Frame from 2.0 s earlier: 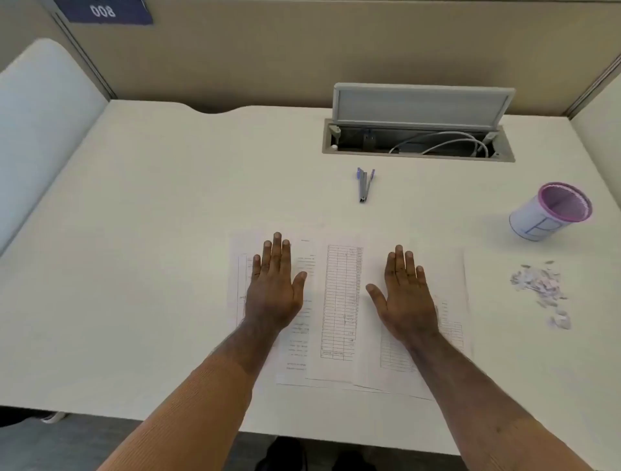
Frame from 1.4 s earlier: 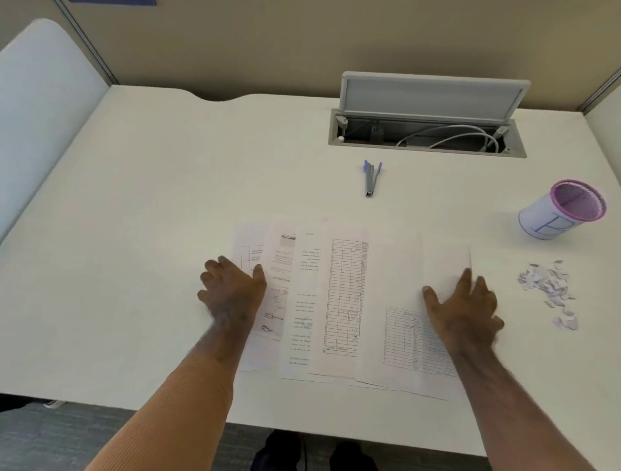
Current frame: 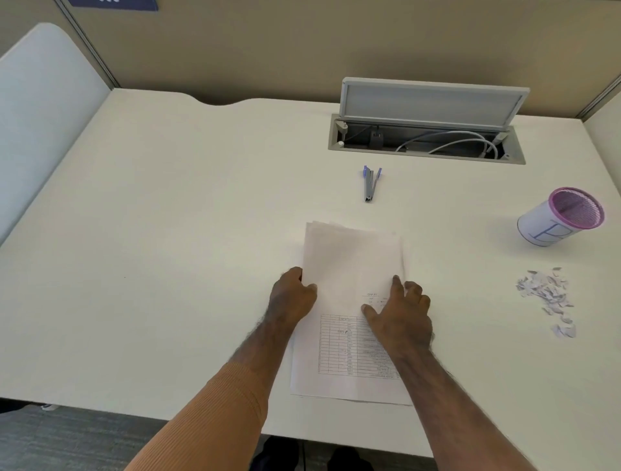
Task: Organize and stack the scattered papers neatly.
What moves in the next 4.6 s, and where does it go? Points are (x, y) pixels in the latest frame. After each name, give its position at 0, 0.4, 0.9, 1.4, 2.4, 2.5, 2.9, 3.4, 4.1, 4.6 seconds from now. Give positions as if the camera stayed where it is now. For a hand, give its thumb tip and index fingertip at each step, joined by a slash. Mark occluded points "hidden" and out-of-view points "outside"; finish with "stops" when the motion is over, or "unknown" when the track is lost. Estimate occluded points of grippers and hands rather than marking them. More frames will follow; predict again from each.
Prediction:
stack of printed white papers: (352, 309) (349, 286) (361, 213) (363, 227) (353, 229) (352, 229) (349, 227) (349, 222) (354, 208) (355, 220)
left hand: (312, 285)/(311, 282) (305, 268)/(310, 258) (297, 210)/(305, 192) (313, 226)/(313, 201) (303, 177)/(311, 170) (299, 177)/(308, 170) (302, 219)/(305, 198) (299, 212)/(307, 205) (279, 218)/(274, 204) (277, 213)/(279, 195)
right hand: (367, 303)/(401, 277) (382, 279)/(418, 259) (396, 234)/(402, 215) (381, 241)/(389, 224) (382, 237)/(390, 220) (383, 236)/(389, 221) (377, 236)/(380, 222) (370, 234)/(375, 226) (405, 238)/(411, 212) (417, 237)/(418, 218)

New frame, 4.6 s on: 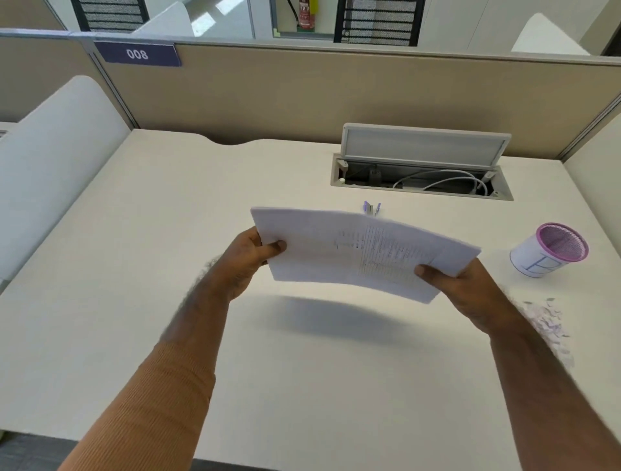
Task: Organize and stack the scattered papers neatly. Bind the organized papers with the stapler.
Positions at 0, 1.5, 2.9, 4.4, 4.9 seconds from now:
stack of printed white papers: (359, 253) (352, 246) (290, 263) (315, 285) (313, 293)
small blue and silver stapler: (371, 209) hidden (367, 209) (356, 185) (350, 191)
left hand: (287, 246)/(289, 229) (300, 254)/(308, 246) (246, 259)/(254, 251) (278, 250)/(288, 259) (276, 254)/(285, 264)
right hand: (416, 269)/(417, 252) (379, 286)/(385, 269) (376, 219)/(381, 214) (345, 200)/(351, 193) (338, 209)/(345, 201)

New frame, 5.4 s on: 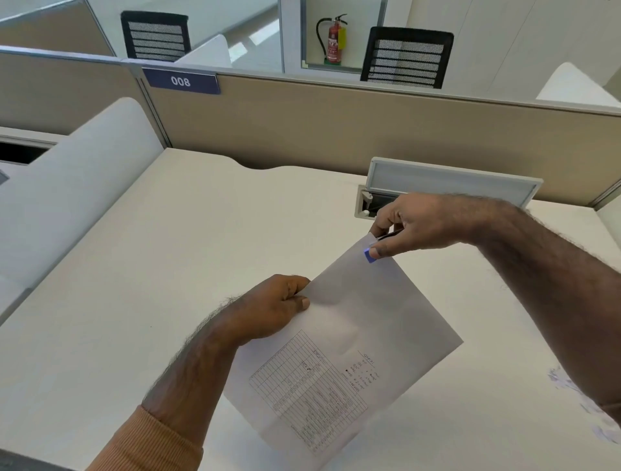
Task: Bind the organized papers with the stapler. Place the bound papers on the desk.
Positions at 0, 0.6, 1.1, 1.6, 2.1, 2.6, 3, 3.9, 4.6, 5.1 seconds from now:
stack of printed white papers: (340, 352) (337, 359) (329, 352) (311, 319) (312, 313) (321, 299) (396, 299) (402, 262) (399, 322) (407, 284)
small blue and silver stapler: (382, 243) (380, 249) (377, 234) (399, 253) (385, 266) hidden hidden hidden hidden hidden
left hand: (305, 297)/(315, 308) (303, 305)/(310, 315) (295, 302)/(306, 311) (265, 298)/(279, 294) (265, 296)/(277, 288) (267, 283)/(278, 273) (343, 265)/(312, 224) (281, 169)/(241, 116) (433, 139)/(451, 115) (412, 228)/(381, 161)
right hand: (365, 252)/(378, 250) (362, 260)/(385, 254) (371, 236)/(377, 238) (390, 253)/(403, 269) (383, 266)/(395, 272) (399, 257)/(370, 266) (439, 296)/(417, 287) (538, 158)/(494, 153) (506, 157)/(445, 184) (492, 160)/(465, 180)

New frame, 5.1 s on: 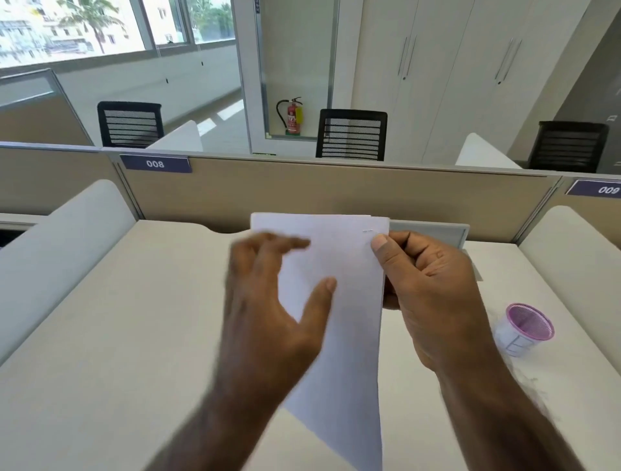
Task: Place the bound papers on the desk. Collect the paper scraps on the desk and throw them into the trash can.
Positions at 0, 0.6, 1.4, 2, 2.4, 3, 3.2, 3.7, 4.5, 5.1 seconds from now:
stack of printed white papers: (335, 325) (307, 324) (267, 338) (263, 334) (263, 326) (262, 331) (262, 333) (264, 328) stops
left hand: (333, 285)/(308, 241) (269, 328)/(278, 313) (237, 323)/(249, 309) (213, 328)/(223, 317) (222, 314)/(221, 307) (224, 316)/(225, 310) (220, 317)/(223, 310) (240, 328)/(228, 310) (388, 371)/(369, 334) (508, 406)/(487, 362)
right hand: (378, 236)/(363, 250) (363, 283)/(377, 259) (295, 340)/(279, 336) (307, 326)/(297, 330) (297, 321)/(296, 322) (292, 323)/(297, 322) (294, 323)/(301, 322) (290, 337)/(304, 310) (415, 390)/(438, 364) (535, 436)/(572, 422)

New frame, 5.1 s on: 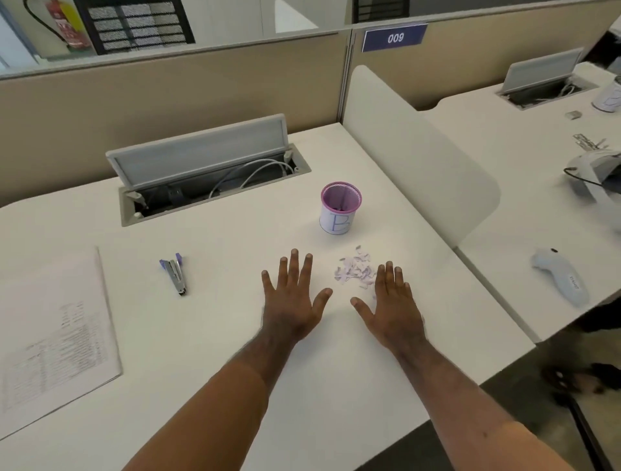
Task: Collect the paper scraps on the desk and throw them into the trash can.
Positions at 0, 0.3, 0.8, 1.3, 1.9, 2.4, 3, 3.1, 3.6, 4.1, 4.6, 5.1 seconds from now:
pile of paper scraps: (356, 269) (361, 271) (358, 267) (358, 267) (362, 263) (373, 218) (344, 188) (343, 188) (340, 183) (358, 273) (357, 262) (362, 279)
left hand: (326, 288)/(307, 255) (345, 282)/(340, 250) (346, 279)/(341, 261) (352, 273)/(349, 276) (346, 267)/(344, 268) (330, 220)/(328, 228) (342, 190)/(337, 185) (338, 185)/(337, 180) (329, 184)/(335, 175) (345, 281)/(342, 265) (355, 280)/(352, 278) (355, 279)/(353, 278)
right hand: (355, 299)/(383, 272) (374, 301)/(383, 276) (362, 282)/(369, 246) (352, 273)/(354, 269) (363, 265)/(363, 270) (369, 221)/(370, 222) (343, 192)/(350, 195) (344, 189)/(349, 194) (349, 186)/(346, 181) (373, 266)/(366, 249) (364, 260)/(358, 258) (397, 265)/(392, 265)

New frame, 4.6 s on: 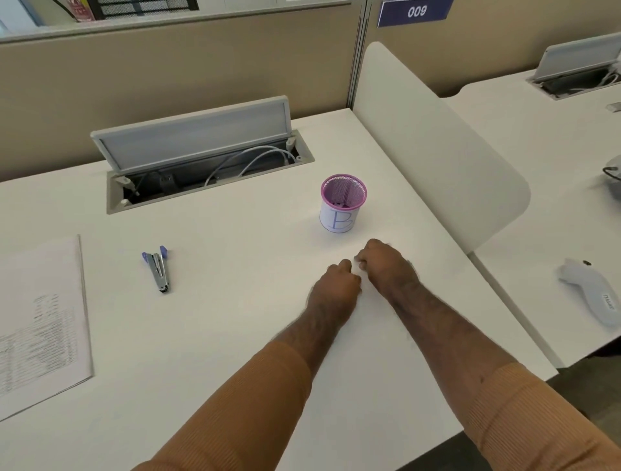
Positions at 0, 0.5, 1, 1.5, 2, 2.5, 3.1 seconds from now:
pile of paper scraps: (358, 265) (363, 284) (357, 258) (350, 231) (343, 202) hidden hidden
left hand: (354, 285)/(351, 282) (354, 284)/(352, 282) (357, 284)/(356, 283) (327, 272)/(329, 274) (308, 189)/(312, 194) (337, 189)/(337, 186) (337, 187)/(336, 189)
right hand: (366, 263)/(360, 260) (402, 271)/(397, 270) (398, 278)/(395, 275) (397, 281)/(394, 280) (373, 209)/(375, 208) (364, 192)/(355, 189) (363, 194)/(357, 189)

